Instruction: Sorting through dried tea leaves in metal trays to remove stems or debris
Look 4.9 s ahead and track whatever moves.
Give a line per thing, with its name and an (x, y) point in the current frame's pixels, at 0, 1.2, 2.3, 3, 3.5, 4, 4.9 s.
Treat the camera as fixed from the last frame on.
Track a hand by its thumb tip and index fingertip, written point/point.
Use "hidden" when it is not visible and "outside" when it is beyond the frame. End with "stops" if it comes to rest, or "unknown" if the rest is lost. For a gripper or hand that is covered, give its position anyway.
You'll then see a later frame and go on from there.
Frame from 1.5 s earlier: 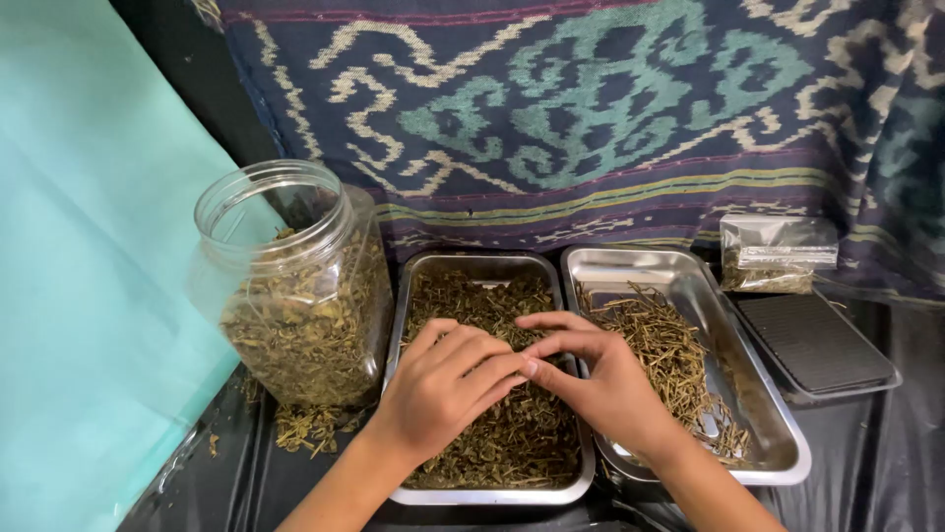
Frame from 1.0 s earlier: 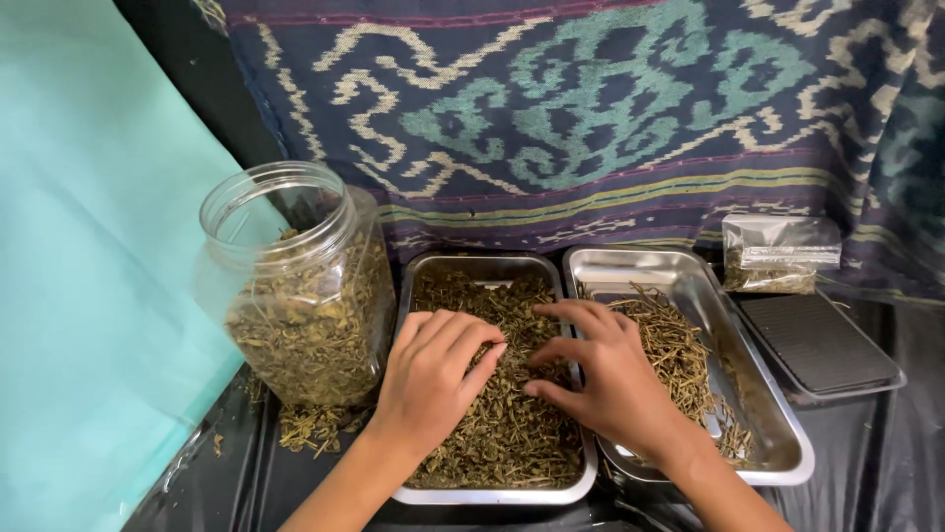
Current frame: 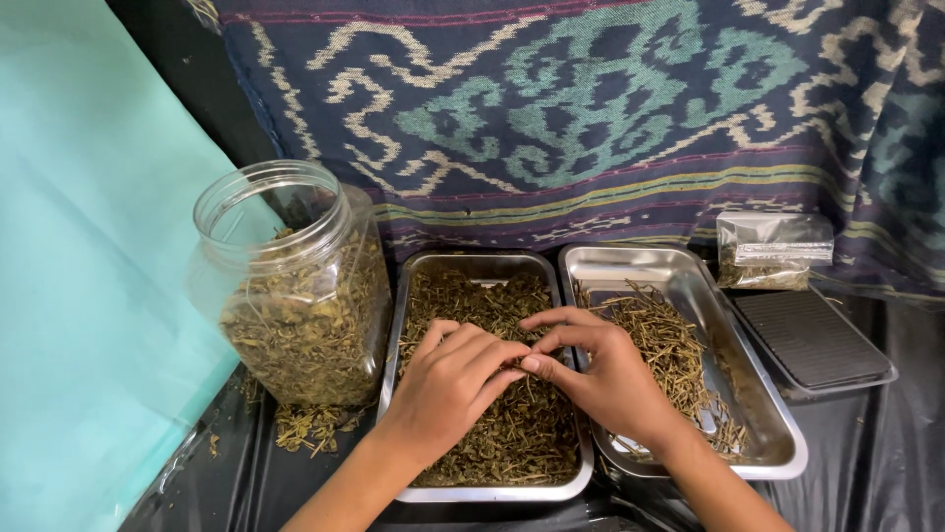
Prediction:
dried tea leaf piece: (527, 356) (280, 178) hidden hidden hidden hidden hidden
left hand: (524, 373)/(524, 351) (277, 186)/(269, 186) (484, 385)/(491, 303) (425, 411)/(467, 333) (496, 375)/(500, 307) (503, 401)/(516, 325) (494, 337)/(488, 326)

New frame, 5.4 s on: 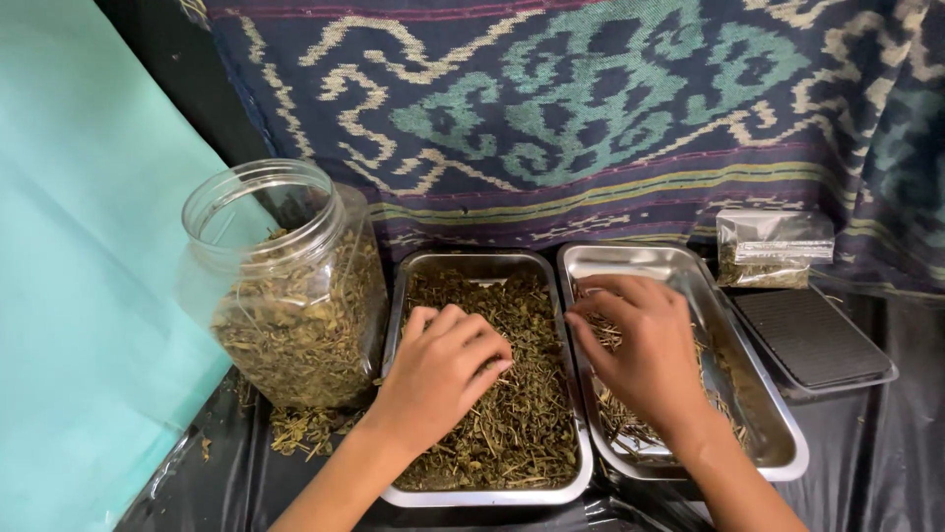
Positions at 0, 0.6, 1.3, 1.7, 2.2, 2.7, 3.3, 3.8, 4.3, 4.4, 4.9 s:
left hand: (508, 366)/(511, 355) (518, 362)/(515, 352) (502, 349)/(464, 348) (492, 337)/(497, 319) (496, 340)/(499, 337) (474, 323)/(488, 303) (477, 325)/(487, 306) (477, 326)/(486, 315) (483, 334)/(492, 327) (487, 335)/(496, 330) (530, 371)/(530, 337)
right hand: (571, 320)/(572, 311) (531, 362)/(529, 350) (534, 363)/(543, 350) (525, 374)/(525, 365) (570, 327)/(572, 326) (625, 307)/(640, 317) (618, 358)/(617, 343) (566, 372)/(567, 352) (561, 357)/(564, 350) (560, 350)/(558, 343) (529, 374)/(525, 363)

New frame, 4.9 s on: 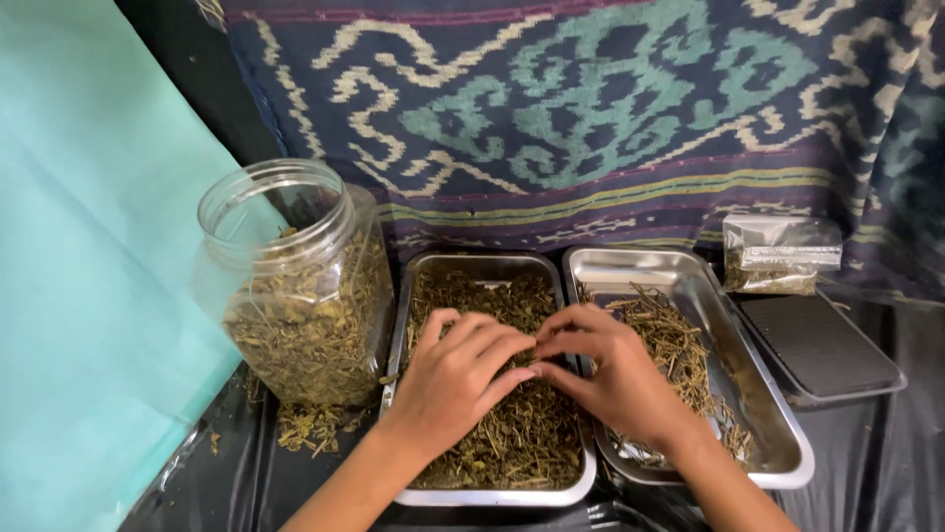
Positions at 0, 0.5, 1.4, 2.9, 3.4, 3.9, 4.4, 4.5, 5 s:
dried tea leaf piece: (533, 359) (528, 358) (269, 171) hidden hidden hidden hidden hidden hidden
left hand: (532, 371)/(533, 337) (521, 362)/(521, 355) (258, 178)/(263, 175) (314, 163)/(324, 157) (438, 232)/(454, 232) (503, 366)/(502, 351) (495, 348)/(493, 349) (495, 347)/(493, 345) (492, 335)/(495, 323)
right hand: (531, 374)/(528, 363) (533, 369)/(530, 358) (532, 365)/(533, 359) (533, 362)/(535, 354) (531, 362)/(535, 350) (530, 361)/(528, 344) (525, 384)/(537, 377) (518, 420)/(523, 399) (519, 405)/(520, 397)

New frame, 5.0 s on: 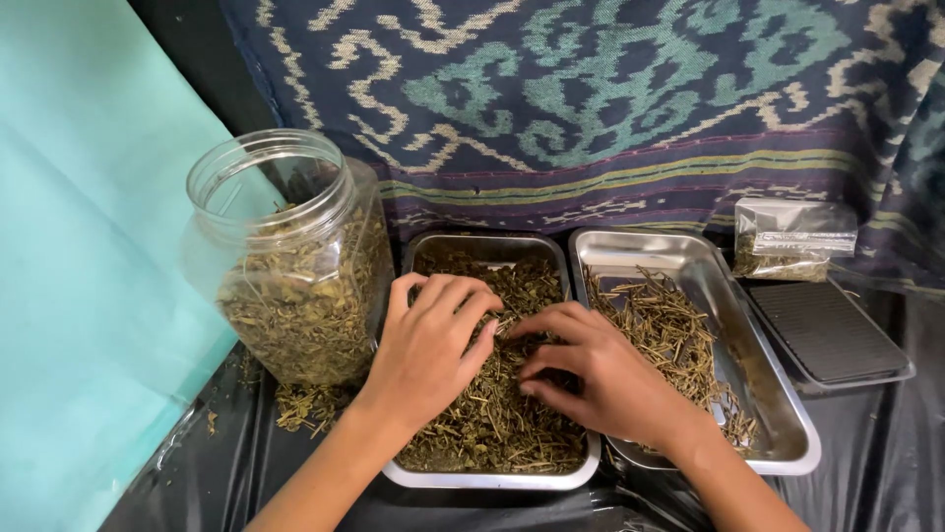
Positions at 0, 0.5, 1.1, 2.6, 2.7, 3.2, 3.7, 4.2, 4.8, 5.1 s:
left hand: (495, 321)/(498, 308) (497, 330)/(498, 315) (506, 339)/(507, 332) (310, 159)/(316, 137) (428, 213)/(443, 210) (498, 331)/(488, 318) (506, 336)/(492, 319) (510, 342)/(508, 334) (523, 338)/(523, 332) (531, 344)/(534, 332)
right hand: (522, 392)/(523, 384) (520, 424)/(518, 416) (555, 328)/(544, 314) (558, 329)/(555, 319) (546, 344)/(548, 321) (551, 342)/(547, 334) (548, 345)/(545, 331) (545, 346)/(543, 335) (544, 339)/(538, 323) (538, 346)/(533, 333)

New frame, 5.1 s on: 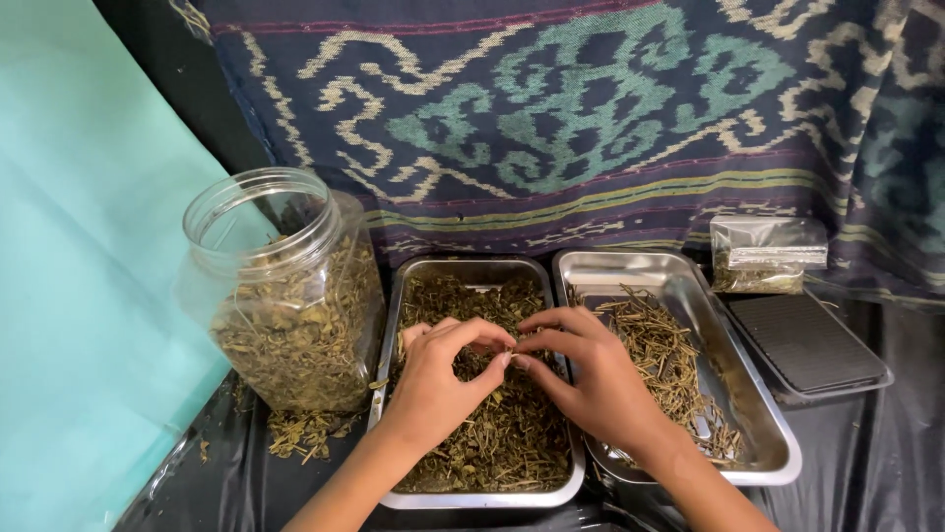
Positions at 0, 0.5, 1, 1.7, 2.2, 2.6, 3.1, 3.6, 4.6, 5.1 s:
thin tea stem: (512, 350) (599, 309) hidden hidden hidden hidden hidden hidden hidden hidden
left hand: (511, 360)/(514, 348) (493, 347)/(500, 344) (512, 365)/(516, 360) (476, 339)/(481, 334) (490, 344)/(498, 341) (516, 363)/(514, 349) (516, 363)/(510, 345) (504, 351)/(501, 346) (502, 322)/(510, 310) (458, 310)/(465, 300)
right hand: (517, 361)/(513, 349) (600, 318)/(612, 326) (523, 366)/(513, 350) (551, 344)/(550, 341) (522, 359)/(522, 356) (522, 363)/(518, 346) (516, 366)/(511, 350) (517, 368)/(511, 348) (548, 341)/(544, 339) (501, 374)/(500, 363)

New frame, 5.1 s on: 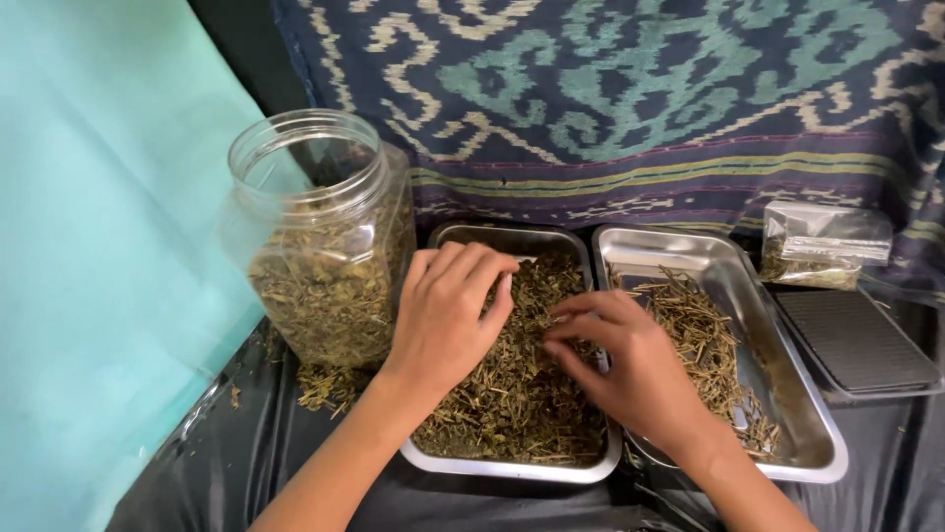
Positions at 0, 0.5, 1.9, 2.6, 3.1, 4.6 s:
left hand: (506, 278)/(514, 268) (505, 279)/(513, 268) (309, 130)/(312, 129) (541, 304)/(545, 293) (555, 326)/(557, 315) (523, 346)/(505, 350)
right hand: (547, 348)/(546, 337) (476, 446)/(488, 428) (569, 329)/(562, 321) (542, 361)/(547, 352) (570, 325)/(563, 317) (557, 340)/(554, 330)

